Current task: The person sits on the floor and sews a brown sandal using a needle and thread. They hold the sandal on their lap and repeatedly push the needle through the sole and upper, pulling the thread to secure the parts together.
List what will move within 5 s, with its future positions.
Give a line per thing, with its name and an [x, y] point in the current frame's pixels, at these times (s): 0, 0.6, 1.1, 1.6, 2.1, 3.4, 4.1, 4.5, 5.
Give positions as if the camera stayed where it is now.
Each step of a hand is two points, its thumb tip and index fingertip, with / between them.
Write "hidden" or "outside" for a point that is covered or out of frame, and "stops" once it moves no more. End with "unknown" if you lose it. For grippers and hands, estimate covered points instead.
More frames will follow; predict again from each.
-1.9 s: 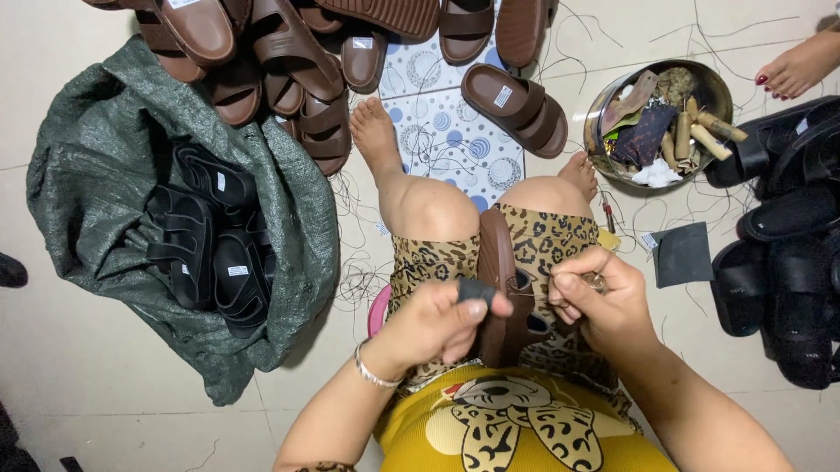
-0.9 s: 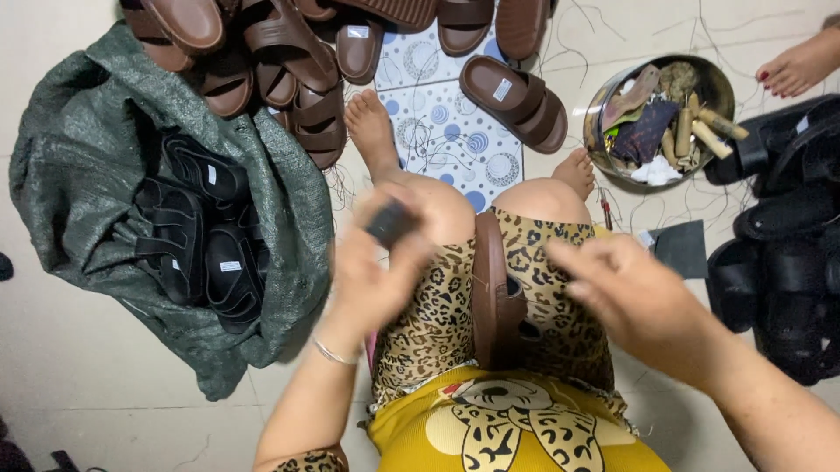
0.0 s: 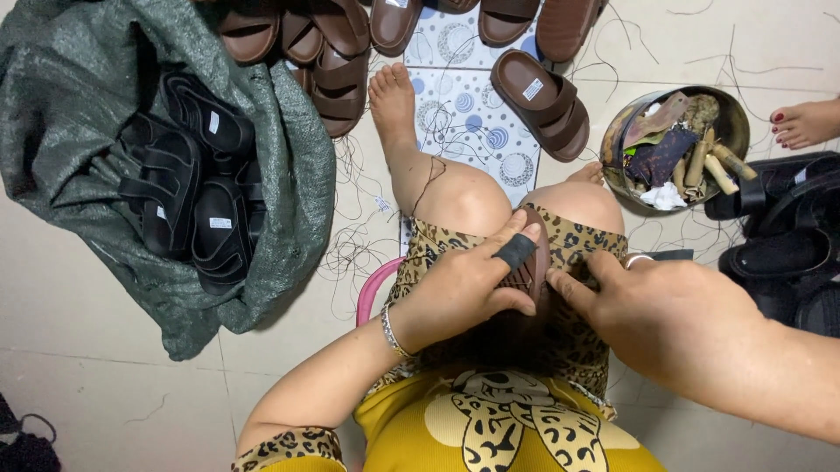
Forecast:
sewing awl with wooden handle: [577, 285] [596, 280] [572, 275] [563, 281] [681, 308] [627, 300] [667, 270] [574, 298] [537, 285]
thin dark sewing thread: [428, 184] [428, 184] [428, 184] [512, 280] hidden [553, 278] hidden hidden hidden
left hand: [533, 311]/[533, 224] [540, 320]/[541, 226] [537, 313]/[533, 222] [488, 301]/[508, 296] [480, 267]/[480, 253] [553, 183]/[575, 172] [388, 166]/[364, 157] [517, 323]/[525, 227] [522, 320]/[509, 248]
right hand: [610, 304]/[571, 284] [598, 314]/[563, 284] [585, 304]/[564, 278] [564, 299]/[571, 275] [646, 336]/[627, 286] [593, 299]/[587, 289] [651, 281]/[644, 228] [582, 323]/[543, 292] [547, 306]/[554, 295]

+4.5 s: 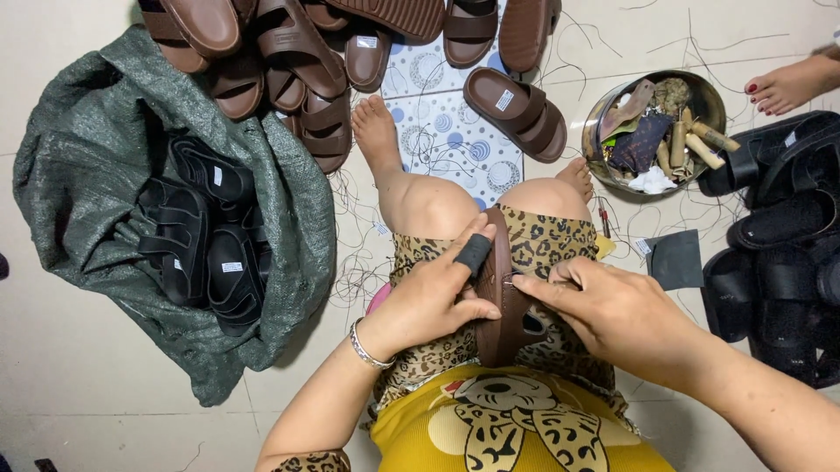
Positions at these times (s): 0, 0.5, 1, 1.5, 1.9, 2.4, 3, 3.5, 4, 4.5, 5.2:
sewing awl with wooden handle: [551, 285] [514, 277] [530, 279] [550, 283] [559, 281] [516, 271] [531, 281] [634, 288] [557, 286] [568, 291] [557, 284]
thin dark sewing thread: hidden hidden hidden [498, 279] [504, 277] [501, 271] [497, 276] [513, 276] [529, 276] [512, 280] [538, 236]
left hand: [498, 316]/[492, 224] [503, 312]/[480, 245] [490, 298]/[484, 308] [482, 295]/[475, 266] [497, 302]/[492, 279] [494, 289]/[492, 281] [499, 300]/[501, 252] [444, 267]/[442, 260] [517, 272]/[501, 282] [481, 284]/[479, 290] [490, 135]/[505, 137]
right hand: [563, 308]/[521, 284] [526, 296]/[531, 285] [574, 303]/[534, 275] [563, 303]/[531, 281] [567, 308]/[526, 279] [533, 280]/[529, 278] [530, 291]/[523, 277] [605, 306]/[582, 254] [543, 285]/[537, 280] [543, 287]/[544, 297] [533, 288]/[527, 303]

